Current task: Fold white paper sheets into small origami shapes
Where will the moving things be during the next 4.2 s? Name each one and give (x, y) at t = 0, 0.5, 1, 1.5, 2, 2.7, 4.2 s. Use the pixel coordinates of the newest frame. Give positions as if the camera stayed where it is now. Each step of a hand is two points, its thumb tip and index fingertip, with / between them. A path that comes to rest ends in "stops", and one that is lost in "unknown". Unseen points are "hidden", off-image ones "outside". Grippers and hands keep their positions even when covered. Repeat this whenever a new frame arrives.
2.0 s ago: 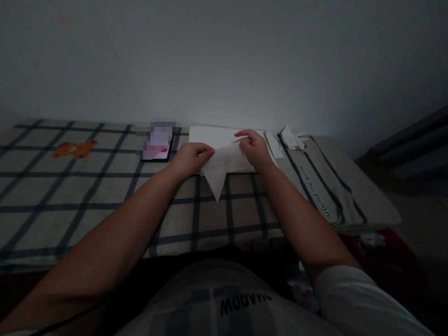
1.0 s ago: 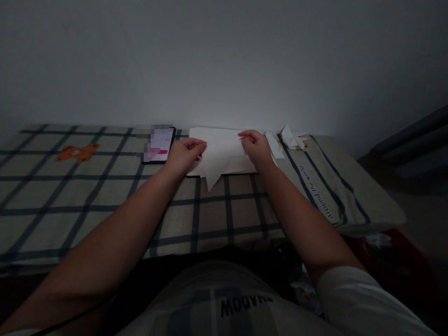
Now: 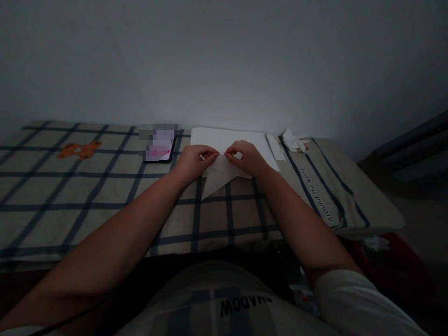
folded white paper sheet: (221, 173) (220, 173) (220, 178) (220, 177) (219, 178) (220, 173) (215, 153)
left hand: (217, 155)/(218, 157) (217, 156)/(218, 157) (217, 160)/(217, 162) (218, 160)/(216, 162) (217, 160)/(214, 161) (217, 156)/(217, 157) (200, 140)/(198, 141)
right hand: (226, 156)/(227, 158) (226, 157)/(227, 159) (224, 161)/(223, 161) (221, 161)/(222, 162) (222, 162)/(221, 164) (224, 157)/(224, 160) (240, 147)/(242, 150)

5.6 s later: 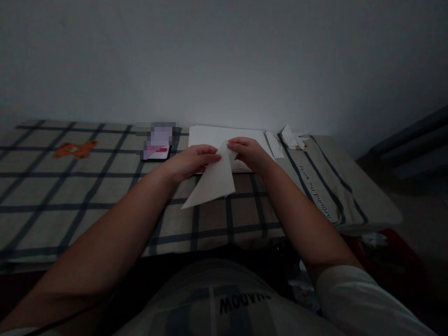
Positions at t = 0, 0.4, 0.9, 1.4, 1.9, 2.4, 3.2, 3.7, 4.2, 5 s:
folded white paper sheet: (216, 177) (217, 183) (220, 189) (220, 190) (219, 192) (217, 187) (216, 186) (216, 184) stops
right hand: (227, 145)/(226, 147) (225, 151)/(227, 153) (223, 153)/(224, 156) (220, 158)/(221, 158) (219, 158)/(220, 159) (220, 156)/(220, 158) stops

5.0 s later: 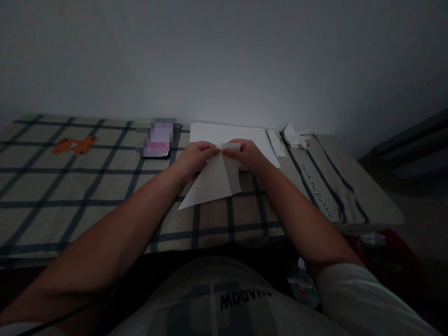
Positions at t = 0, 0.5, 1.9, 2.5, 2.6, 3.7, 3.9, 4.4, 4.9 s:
folded white paper sheet: (217, 180) (216, 177) (216, 166) (218, 164) (217, 162) (237, 136) (237, 137) (225, 147) (225, 150)
left hand: (220, 152)/(217, 155) (221, 153)/(218, 157) (216, 148)/(212, 151) (217, 145)/(212, 150) (217, 143)/(213, 148) (225, 150)/(224, 132) (228, 159)/(229, 130) (222, 150)/(224, 129) (224, 147)/(214, 146)
right hand: (221, 153)/(224, 154) (221, 155)/(224, 155) (228, 141)/(234, 145) (228, 142)/(234, 148) (228, 142)/(237, 149) (246, 120)/(251, 132) (242, 124)/(243, 135) (228, 138)/(232, 147) (231, 136)/(235, 144)

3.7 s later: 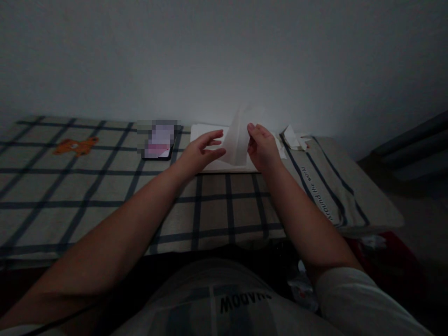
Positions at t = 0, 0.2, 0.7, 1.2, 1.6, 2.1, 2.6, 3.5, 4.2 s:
folded white paper sheet: (238, 138) (238, 139) (225, 149) (226, 152) (217, 164) (220, 165) (218, 163) (215, 160) (215, 156)
white paper strip: hidden hidden hidden hidden hidden hidden (230, 135) (228, 130) (229, 124)
left hand: (226, 152)/(225, 134) (229, 161)/(230, 132) (223, 151)/(224, 131) (225, 149)/(215, 148) (220, 143)/(217, 148) (222, 149)/(220, 150) (220, 146)/(219, 148) (221, 148)/(217, 150) (216, 143)/(214, 146)
right hand: (247, 122)/(251, 135) (243, 126)/(244, 137) (229, 140)/(233, 149) (232, 138)/(236, 146) (233, 136)/(240, 144) (231, 141)/(238, 147) (230, 140)/(233, 147) (229, 142)/(238, 149) (231, 142)/(234, 147)

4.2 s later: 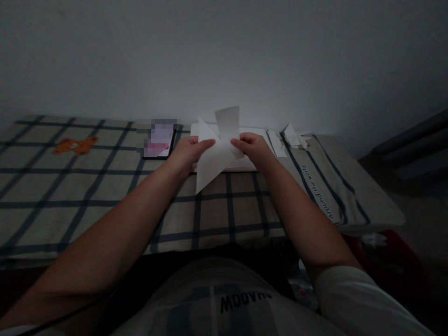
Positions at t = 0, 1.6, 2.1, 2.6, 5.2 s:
folded white paper sheet: (215, 155) (217, 147) (215, 142) (214, 141) (220, 145)
white paper strip: (228, 122) (235, 110) (229, 112) (230, 111) (274, 137)
right hand: (230, 141)/(234, 145) (235, 137)/(243, 144) (236, 135)/(242, 143) (237, 134)/(242, 142) (283, 146)/(283, 142)

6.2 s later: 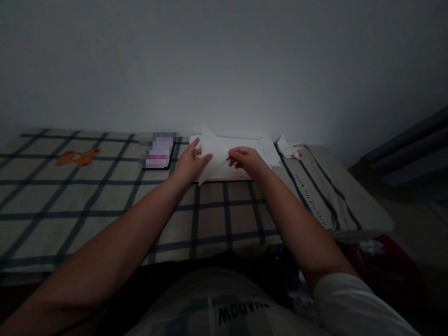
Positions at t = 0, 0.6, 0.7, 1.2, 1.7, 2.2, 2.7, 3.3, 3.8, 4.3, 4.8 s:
folded white paper sheet: (215, 156) (222, 153) (218, 152) (209, 147) (210, 149) (210, 151) (210, 148) (211, 145) (212, 149) (216, 171) (221, 174)
left hand: (211, 156)/(197, 138) (224, 167)/(222, 146) (223, 165)/(221, 149) (196, 140)/(198, 137) (197, 141)/(198, 141) (201, 149)/(200, 141) (200, 146)/(203, 142) (215, 152)/(212, 143) (209, 143)/(201, 136) unknown
right hand: (228, 152)/(228, 157) (226, 154)/(229, 158) (226, 154)/(229, 158) (236, 143)/(241, 150) (235, 148)/(240, 154) (228, 164)/(217, 154) (219, 166)/(213, 163) (224, 154)/(231, 165) (238, 144)/(233, 149) (229, 149)/(221, 155) (223, 157)/(230, 165)

